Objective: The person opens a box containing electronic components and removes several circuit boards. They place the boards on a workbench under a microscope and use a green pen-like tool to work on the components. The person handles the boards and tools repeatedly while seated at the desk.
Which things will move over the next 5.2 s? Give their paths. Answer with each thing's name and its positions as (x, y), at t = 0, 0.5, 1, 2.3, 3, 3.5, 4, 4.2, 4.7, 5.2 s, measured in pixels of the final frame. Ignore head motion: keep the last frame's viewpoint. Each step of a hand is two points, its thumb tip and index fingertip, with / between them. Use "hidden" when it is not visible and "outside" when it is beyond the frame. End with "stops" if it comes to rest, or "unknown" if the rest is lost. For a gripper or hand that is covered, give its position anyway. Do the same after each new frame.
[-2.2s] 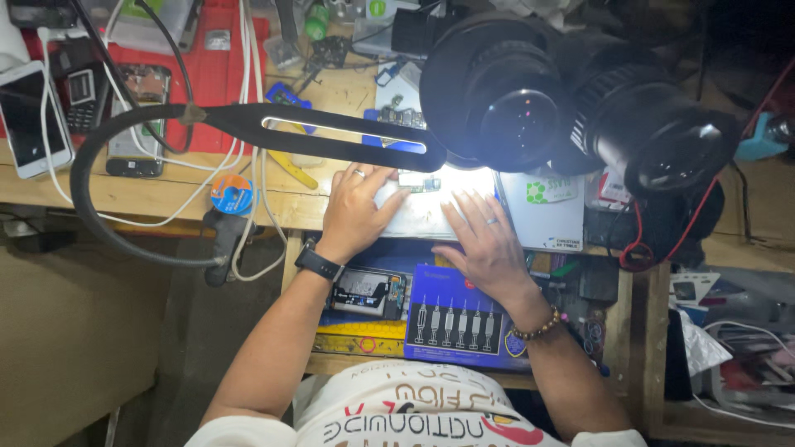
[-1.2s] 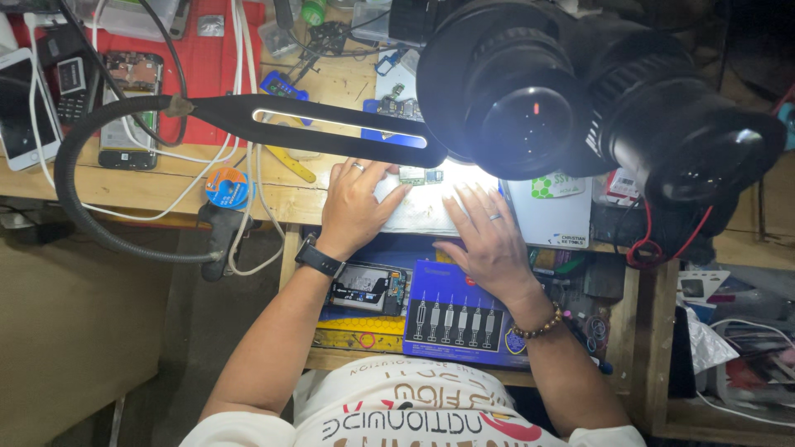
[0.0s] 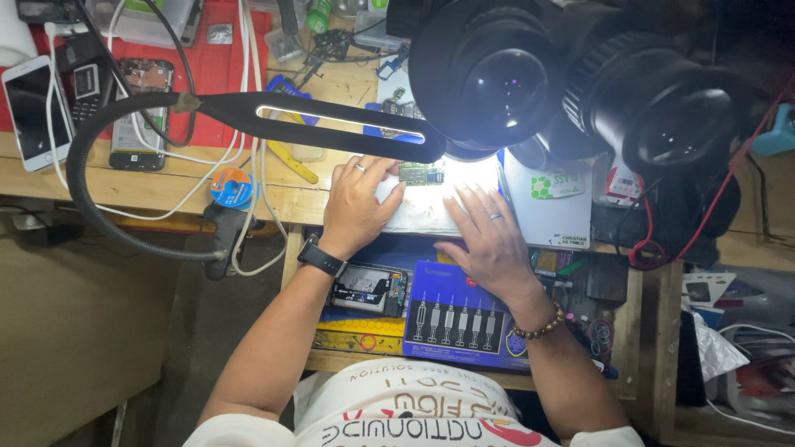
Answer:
small green phone circuit board: (421, 174) (419, 176) (392, 188) (391, 196) (393, 200) (389, 199) (389, 198) (388, 194) (384, 194) (381, 196)
left hand: (401, 186)/(397, 165) (406, 194)/(400, 165) (378, 207)/(374, 176) (377, 214)/(371, 184) (384, 215)/(372, 188) (381, 216)/(369, 187) (381, 216)/(369, 187) (381, 215)/(368, 185) (377, 213)/(363, 182) (373, 216)/(358, 184)
right hand: (436, 247)/(446, 198) (437, 249)/(447, 199) (438, 251)/(449, 201) (445, 253)/(449, 206) (461, 248)/(474, 200) (555, 226)/(552, 218) (516, 202)/(523, 207) (511, 197)/(525, 197) outside outside

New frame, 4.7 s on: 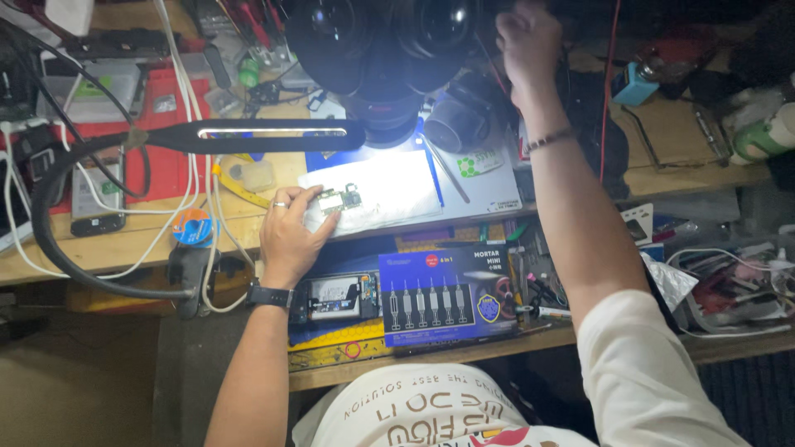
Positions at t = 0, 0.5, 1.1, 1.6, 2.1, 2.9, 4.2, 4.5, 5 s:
green pen-like soldering iron: hidden outside (611, 54) (535, 194) (414, 204) (414, 217) stops
right hand: (499, 21)/(505, 9) outside (600, 45)/(607, 28) (507, 174)/(502, 170) (394, 203)/(396, 197) (391, 210)/(392, 199) (388, 214)/(388, 205) stops

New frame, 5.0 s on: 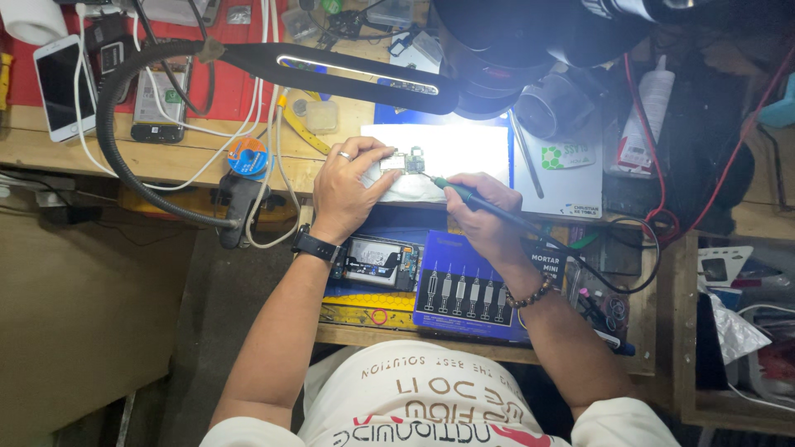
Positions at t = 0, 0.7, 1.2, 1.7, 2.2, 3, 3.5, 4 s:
green pen-like soldering iron: (477, 201) (477, 198) (475, 198) (476, 199) (476, 197) (472, 197) (483, 187) (489, 175)
right hand: (448, 189)/(449, 179) (448, 188)/(448, 178) (447, 189)/(447, 178) (445, 189)/(446, 177) (445, 185)/(445, 175) (441, 185)/(443, 173) (455, 179)/(457, 166) (465, 171)/(462, 165)

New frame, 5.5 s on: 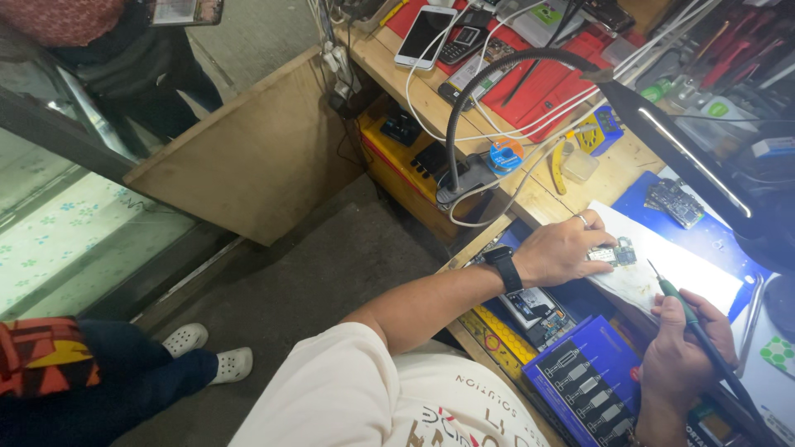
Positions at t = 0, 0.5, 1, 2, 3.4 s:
green pen-like soldering iron: (691, 320) (699, 327) (766, 349) (770, 407) (792, 440)
left hand: (608, 270)/(612, 245) (609, 272)/(615, 245) (602, 275)/(616, 245) (439, 217)/(438, 215) (309, 10)/(324, 16)
right hand: (670, 304)/(678, 302) (679, 308)/(683, 306) (751, 337)/(754, 341) (773, 425)/(762, 416) (791, 431)/(790, 432)

